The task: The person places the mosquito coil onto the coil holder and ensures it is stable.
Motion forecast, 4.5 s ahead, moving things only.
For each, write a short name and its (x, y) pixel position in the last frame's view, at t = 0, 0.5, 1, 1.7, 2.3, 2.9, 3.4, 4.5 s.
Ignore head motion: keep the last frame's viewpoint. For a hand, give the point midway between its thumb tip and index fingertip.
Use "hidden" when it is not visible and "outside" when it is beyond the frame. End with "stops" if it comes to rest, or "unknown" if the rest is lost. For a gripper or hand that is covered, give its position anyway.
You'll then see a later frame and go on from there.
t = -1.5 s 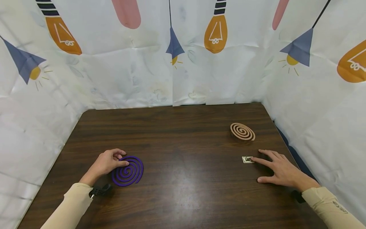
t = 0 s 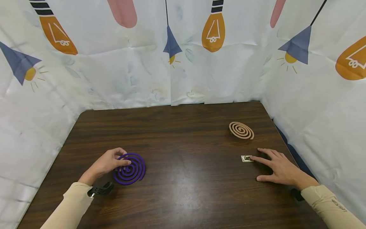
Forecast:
purple spiral mosquito coil: (129, 169) (130, 168) (135, 165) (142, 165) (153, 162) (160, 160) (165, 159) (180, 155)
left hand: (122, 162) (123, 162) (126, 160) (133, 160) (144, 158) (151, 156) (157, 154) (171, 150)

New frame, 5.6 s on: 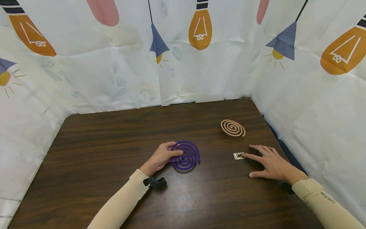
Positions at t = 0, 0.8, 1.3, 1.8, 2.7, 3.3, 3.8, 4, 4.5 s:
purple spiral mosquito coil: (185, 156) (191, 156) (197, 156) (202, 155) (210, 156) (216, 156) (220, 155) (221, 155) (225, 153)
left hand: (176, 151) (183, 152) (190, 151) (195, 151) (203, 152) (208, 151) (212, 151) (214, 151) (217, 150)

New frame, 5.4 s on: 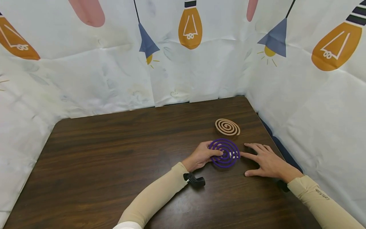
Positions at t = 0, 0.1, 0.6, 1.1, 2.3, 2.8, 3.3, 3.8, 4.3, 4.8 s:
purple spiral mosquito coil: (224, 153) (225, 153) (228, 151) (230, 151) (235, 151) stops
left hand: (218, 151) (219, 150) (222, 148) (224, 147) (229, 147) stops

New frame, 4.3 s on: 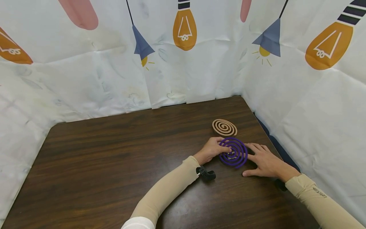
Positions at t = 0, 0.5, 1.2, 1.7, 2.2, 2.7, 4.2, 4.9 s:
left hand: (227, 149) (227, 149) (227, 149) (227, 148) (226, 149) (224, 148) (212, 147) unknown

